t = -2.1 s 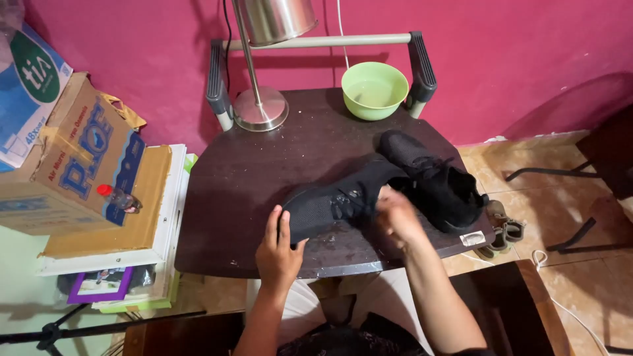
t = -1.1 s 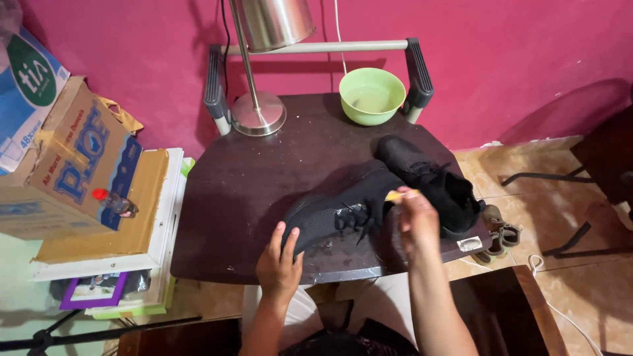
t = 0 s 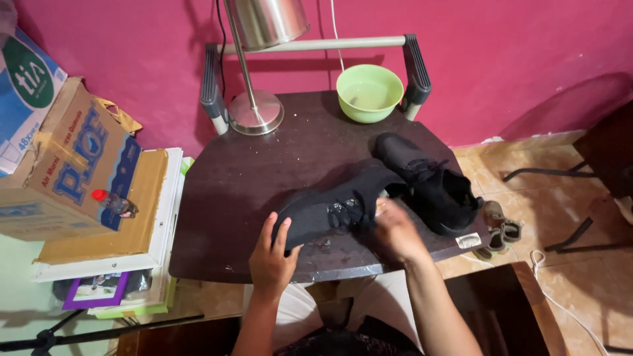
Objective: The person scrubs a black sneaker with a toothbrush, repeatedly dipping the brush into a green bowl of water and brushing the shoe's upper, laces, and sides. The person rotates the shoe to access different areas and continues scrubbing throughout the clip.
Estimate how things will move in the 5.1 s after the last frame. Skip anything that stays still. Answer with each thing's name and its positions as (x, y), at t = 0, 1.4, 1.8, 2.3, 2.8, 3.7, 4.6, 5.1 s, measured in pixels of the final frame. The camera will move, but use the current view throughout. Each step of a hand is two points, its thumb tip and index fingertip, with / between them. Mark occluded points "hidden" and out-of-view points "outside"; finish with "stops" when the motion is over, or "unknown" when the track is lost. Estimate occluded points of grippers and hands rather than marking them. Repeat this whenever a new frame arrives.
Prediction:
black sneaker: (336, 209) (339, 215) (339, 214) (337, 212) (338, 213) (339, 215) (318, 220) (290, 225)
yellow toothbrush: (380, 206) (425, 207) (408, 212) (422, 211) (421, 219) (416, 227) (397, 204) (379, 209)
left hand: (299, 241)/(287, 222) (290, 244)/(283, 221) (293, 245)/(282, 221) (295, 246)/(283, 222) (293, 247)/(283, 223) (293, 248)/(285, 226) (295, 270)/(256, 233) (257, 260)/(221, 207)
right hand: (372, 213)/(364, 205) (469, 207)/(469, 208) (432, 218)/(433, 221) (450, 231)/(459, 237) (451, 251)/(459, 258) (440, 253)/(439, 259) (432, 231)/(417, 215) (408, 202)/(411, 190)

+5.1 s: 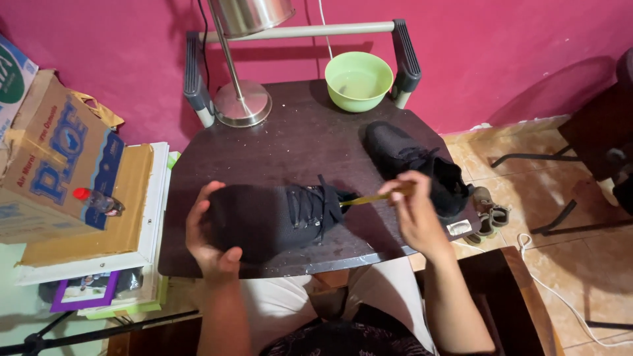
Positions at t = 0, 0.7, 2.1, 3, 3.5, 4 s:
black sneaker: (279, 218) (278, 195) (297, 167) (269, 179) (255, 217) (252, 219)
yellow toothbrush: (370, 199) (368, 196) (369, 195) (395, 150) (374, 73) (385, 70)
left hand: (246, 254)/(206, 201) (231, 199)/(216, 146) (271, 132)/(264, 88) (224, 156)/(206, 120) (208, 230)/(175, 210) (205, 235)/(174, 217)
right hand: (398, 191)/(401, 179) (391, 191)/(396, 185) (400, 193)/(377, 198) (443, 149)/(440, 133) (392, 62)/(388, 66) (403, 68)/(396, 65)

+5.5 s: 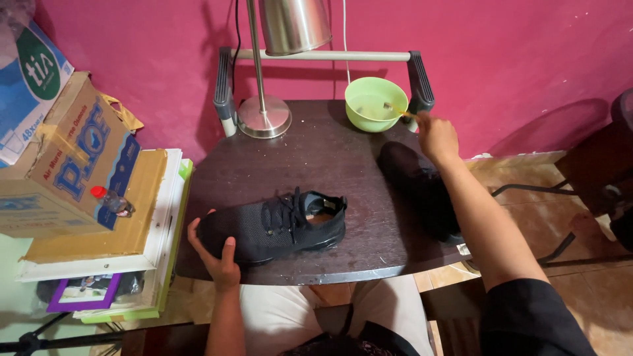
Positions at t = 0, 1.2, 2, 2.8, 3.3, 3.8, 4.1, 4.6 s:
black sneaker: (271, 228) (302, 202) (309, 197) (309, 194) (308, 196) (320, 197) (323, 196) (309, 193)
yellow toothbrush: (405, 114) (373, 216) (374, 241) (371, 236) (379, 216) (386, 235) (389, 214) (375, 209)
left hand: (235, 235)/(201, 218) (277, 184)/(267, 137) (283, 177)/(283, 129) (284, 175)/(292, 126) (279, 175)/(285, 126) (300, 174)/(309, 124) (302, 170)/(312, 120) (284, 169)/(291, 120)
right hand: (417, 121)/(416, 119) (410, 229)/(392, 218) (415, 246)/(402, 246) (413, 244)/(396, 242) (424, 227)/(411, 225) (436, 244)/(418, 241) (437, 229)/(419, 224) (416, 214)/(394, 211)

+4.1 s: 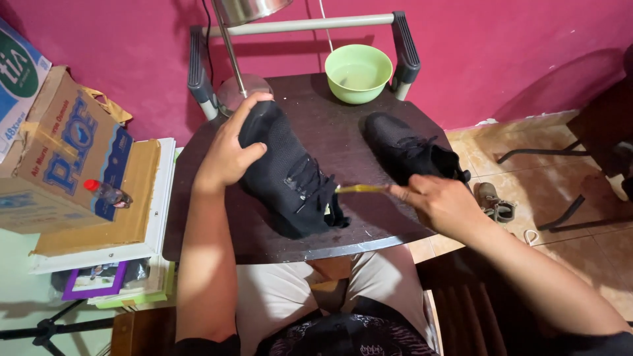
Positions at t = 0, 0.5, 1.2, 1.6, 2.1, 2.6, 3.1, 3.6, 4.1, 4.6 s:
black sneaker: (290, 173) (279, 172) (275, 171) (274, 171) (274, 177) (248, 247) (289, 238) (313, 244) (326, 236) (332, 224)
yellow toothbrush: (366, 188) (352, 184) (346, 179) (353, 186) (353, 185) (343, 209) (375, 199) (373, 211) (396, 205) (404, 184)
left hand: (265, 148)/(269, 94) (249, 148)/(252, 96) (246, 146)/(246, 95) (242, 143)/(241, 95) (240, 150)/(229, 104) (201, 285)/(164, 240) (259, 284)/(227, 262) (281, 305)/(259, 294) (294, 295)/(279, 290) (309, 285)/(300, 278)
right hand: (415, 200)/(397, 196) (394, 186)/(371, 184) (388, 186)/(365, 179) (399, 200)/(371, 190) (387, 201)/(374, 187) (370, 207)/(369, 208) (401, 192)/(402, 195) (380, 204)/(385, 207) (414, 203)/(416, 200) (425, 175)/(423, 177)

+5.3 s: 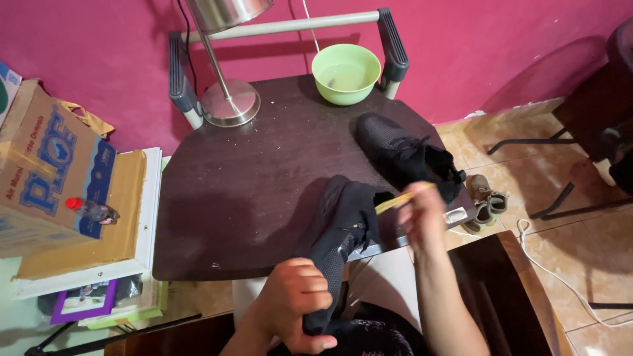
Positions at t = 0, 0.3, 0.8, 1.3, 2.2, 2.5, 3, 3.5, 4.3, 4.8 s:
black sneaker: (338, 240) (341, 239) (340, 209) (332, 198) (334, 199) (333, 201) stops
yellow toothbrush: (399, 200) (398, 200) (405, 173) (386, 162) (380, 174) (391, 168) (388, 165) (376, 176) (387, 164) (373, 171)
left hand: (338, 339)/(311, 309) (339, 332)/(313, 310) (338, 279)/(318, 264) (318, 261)/(305, 250) (317, 266)/(306, 257) (315, 266)/(306, 258) (307, 266)/(299, 256) (308, 266)/(300, 258) (315, 270)/(306, 261) (314, 274)/(308, 263)
right hand: (416, 186)/(411, 190) (411, 195)/(407, 193) (432, 162)/(424, 163) (400, 153)/(394, 156) (391, 166)/(386, 169) (407, 160)/(402, 158) (409, 158)/(406, 155) (384, 167)/(376, 171) (405, 158)/(400, 157) (373, 168)/(364, 169)

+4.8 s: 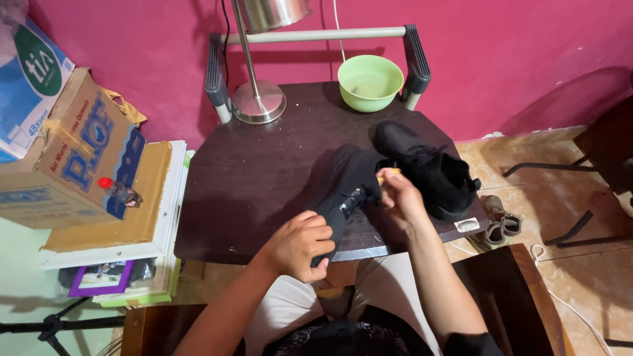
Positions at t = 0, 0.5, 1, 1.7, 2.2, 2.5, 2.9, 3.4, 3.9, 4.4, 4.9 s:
black sneaker: (346, 196) (344, 202) (326, 202) (308, 191) (304, 187) (313, 192) (311, 190) stops
yellow toothbrush: (389, 175) (402, 178) (436, 171) (522, 140) (511, 143) (509, 144) (534, 133) (376, 212) (361, 211) (361, 225) (372, 224)
left hand: (326, 262)/(322, 252) (318, 261)/(323, 240) (287, 235)/(287, 204) (306, 196)/(302, 172) (335, 190)/(334, 176) (334, 217)/(335, 197) (355, 196)/(352, 197) (342, 188)/(338, 196) stops
right hand: (389, 172)/(381, 173) (415, 170)/(409, 170) (488, 162)/(479, 161) (526, 168)/(531, 153) (513, 157)/(502, 162) (513, 158)/(502, 165) (531, 157)/(519, 152) (389, 244)/(387, 218) (379, 237)/(369, 215) (389, 250)/(372, 233) (402, 249)/(385, 226)

